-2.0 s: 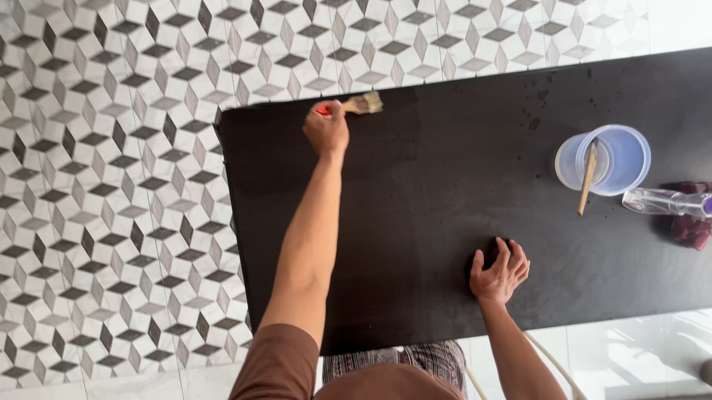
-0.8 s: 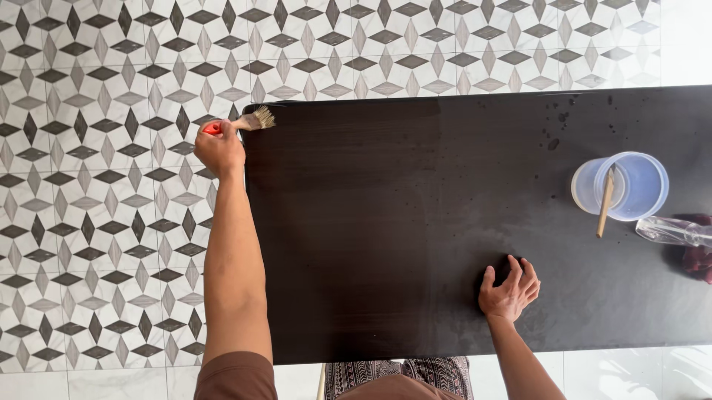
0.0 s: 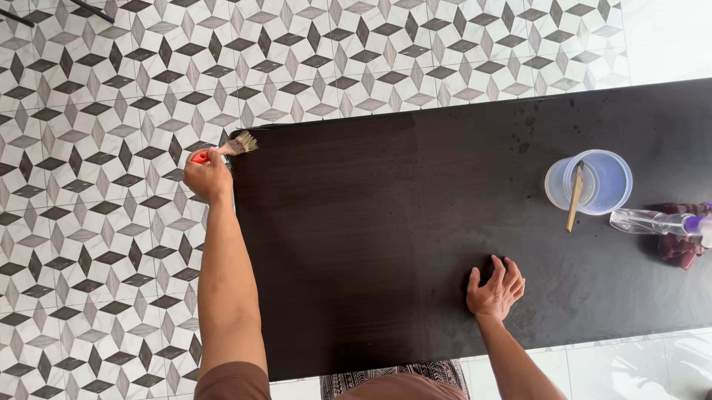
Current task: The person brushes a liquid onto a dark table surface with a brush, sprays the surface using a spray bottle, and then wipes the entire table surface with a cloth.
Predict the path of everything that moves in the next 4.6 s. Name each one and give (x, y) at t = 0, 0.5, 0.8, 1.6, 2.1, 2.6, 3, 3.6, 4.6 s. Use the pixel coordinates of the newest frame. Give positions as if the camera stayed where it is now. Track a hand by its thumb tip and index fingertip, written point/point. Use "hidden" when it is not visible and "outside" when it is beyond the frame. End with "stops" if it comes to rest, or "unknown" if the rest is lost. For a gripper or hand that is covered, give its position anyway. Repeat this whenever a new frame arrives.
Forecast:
wooden paintbrush with orange handle tip: (227, 149) (214, 137) (330, 129) (390, 129) (389, 131) (375, 145) (311, 147) (234, 160) (243, 158)
left hand: (212, 148)/(211, 153) (200, 136)/(204, 140) (316, 130)/(317, 130) (379, 129)/(379, 131) (378, 125)/(376, 130) (362, 138)/(362, 142) (296, 143)/(296, 146) (217, 158)/(215, 162) (251, 166)/(239, 164)

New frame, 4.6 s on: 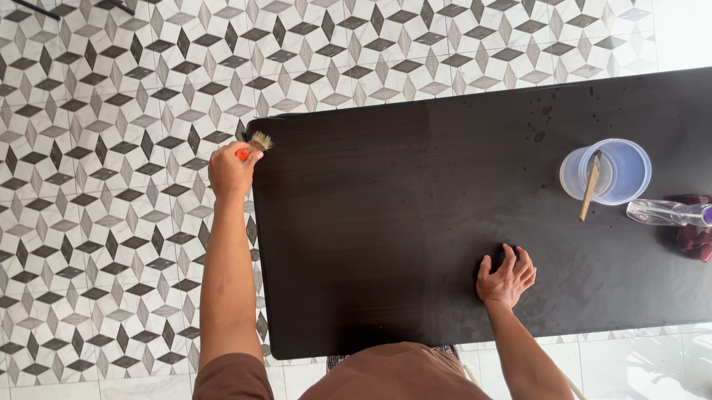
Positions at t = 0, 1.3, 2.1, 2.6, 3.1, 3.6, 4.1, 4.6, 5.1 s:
wooden paintbrush with orange handle tip: (253, 147) (252, 146) (251, 142) (255, 141) (330, 144) (392, 136) (421, 132) (411, 164) (407, 176)
left hand: (261, 154)/(249, 152) (258, 148)/(248, 148) (254, 141)/(248, 145) (260, 137)/(258, 149) (334, 137)/(332, 144) (398, 129)/(393, 138) (432, 136)/(424, 138) (416, 177)/(415, 177) (413, 185)/(410, 177)
right hand: (486, 259)/(507, 245) (485, 258)/(506, 244) (486, 263)/(506, 249) (486, 264)/(506, 251) (485, 266)/(505, 253) (481, 269)/(501, 255) (479, 270)/(500, 257) (471, 271)/(491, 253) (475, 250)/(482, 227)

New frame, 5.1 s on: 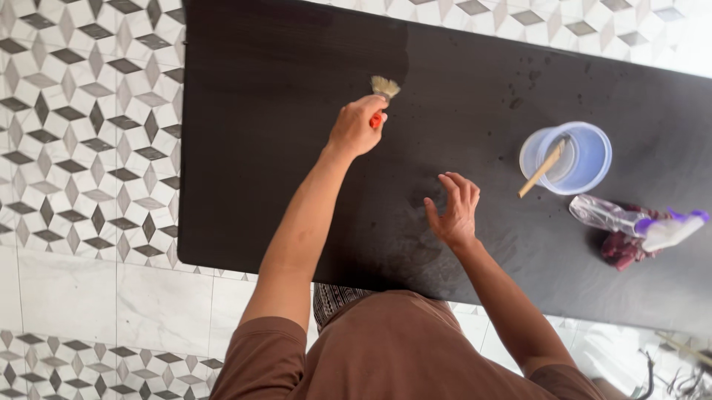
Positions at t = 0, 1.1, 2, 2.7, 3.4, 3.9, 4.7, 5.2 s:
wooden paintbrush with orange handle tip: (382, 101) (286, 41) outside outside (389, 30) outside (309, 0) (323, 54)
left hand: (386, 114)/(385, 103) (279, 29)/(283, 30) outside outside (380, 46)/(392, 37) outside (314, 9)/(317, 3) (315, 45)/(316, 45)
right hand: (428, 200)/(442, 175) (414, 169)/(427, 151) (418, 171)/(430, 154) (406, 163)/(411, 146) (438, 199)/(446, 183) (447, 193)/(460, 182) (419, 159)/(430, 149) (485, 164)/(507, 150)

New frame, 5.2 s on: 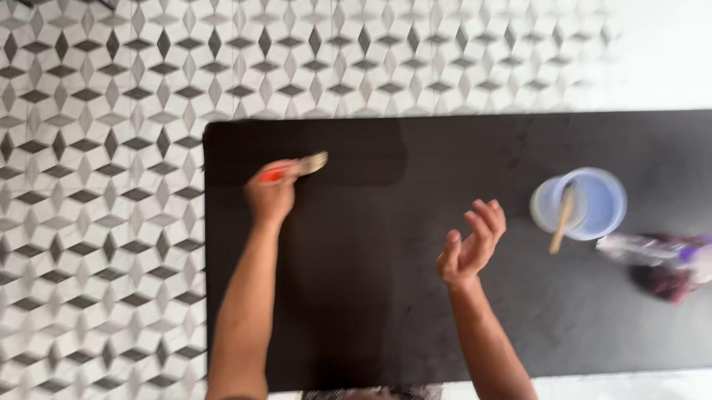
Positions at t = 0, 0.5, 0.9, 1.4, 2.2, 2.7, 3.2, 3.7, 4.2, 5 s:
wooden paintbrush with orange handle tip: (296, 169) (287, 176) (343, 180) (334, 158) (388, 128) (396, 165) (377, 182) (323, 183) (274, 181) (226, 189)
left hand: (288, 164)/(289, 163) (299, 181)/(293, 174) (351, 186)/(348, 177) (340, 169)/(337, 154) (390, 139)/(392, 130) (398, 178)/(399, 169) (376, 181)/(377, 180) (316, 179)/(318, 180) (268, 180)/(267, 181) (221, 188)/(219, 189)
right hand: (453, 230)/(468, 213) (480, 264)/(484, 249) (467, 297)/(486, 269) (455, 275)/(485, 258) (458, 269)/(480, 253) (458, 265)/(480, 249) (460, 268)/(484, 253) (467, 260)/(492, 245) (473, 260)/(497, 246) (475, 257)/(501, 242)

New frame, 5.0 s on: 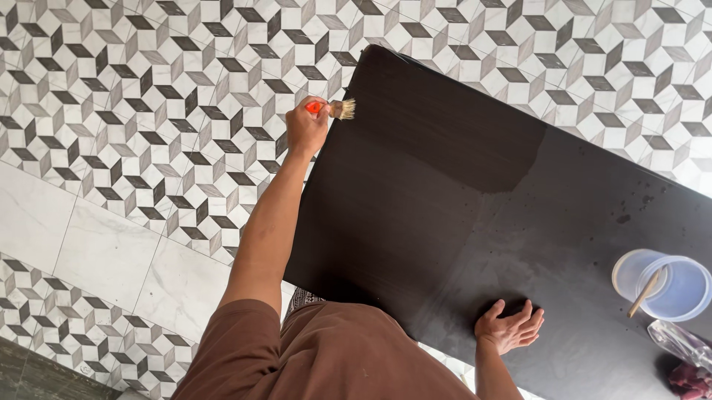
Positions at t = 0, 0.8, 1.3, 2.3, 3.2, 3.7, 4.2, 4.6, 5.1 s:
wooden paintbrush with orange handle tip: (330, 109) (351, 91) (363, 53) (280, 121) (326, 181) (338, 186) (316, 135) (333, 116) (380, 142)
left hand: (327, 105)/(325, 105) (355, 87)/(355, 85) (362, 53)/(365, 48) (268, 123)/(268, 121) (311, 197)/(315, 188) (326, 198)/(333, 193) (320, 142)/(313, 132) (338, 126)/(336, 114) (386, 146)/(383, 147)
right hand: (501, 300)/(533, 302) (499, 298)/(531, 298) (493, 303)/(524, 302) (493, 293)/(523, 293) (472, 295)/(493, 281) (462, 301)/(474, 284) (451, 309)/(481, 295) (447, 314)/(492, 327) (440, 308)/(485, 323)

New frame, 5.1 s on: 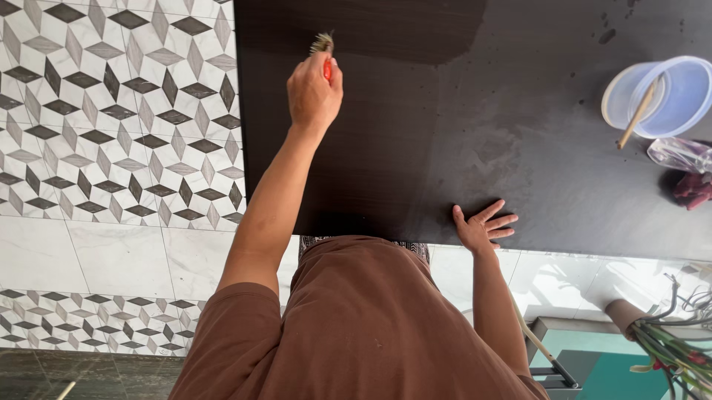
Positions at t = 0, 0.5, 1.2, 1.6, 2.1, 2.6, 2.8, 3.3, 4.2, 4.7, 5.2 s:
wooden paintbrush with orange handle tip: (325, 57) (404, 49) (358, 10) (376, 24) outside outside outside outside outside outside outside
left hand: (334, 58)/(331, 61) (411, 48)/(408, 52) (362, 16)/(357, 12) (379, 50)/(381, 21) outside unknown
right hand: (454, 207)/(503, 203) (449, 209)/(485, 195) (425, 209)/(446, 188) (423, 212)/(444, 190) (428, 207)/(453, 186) (430, 214)/(464, 191) (431, 218)/(474, 194) (438, 211)/(495, 196) (436, 210)/(493, 197) (445, 208)/(501, 190) (448, 210)/(472, 180)

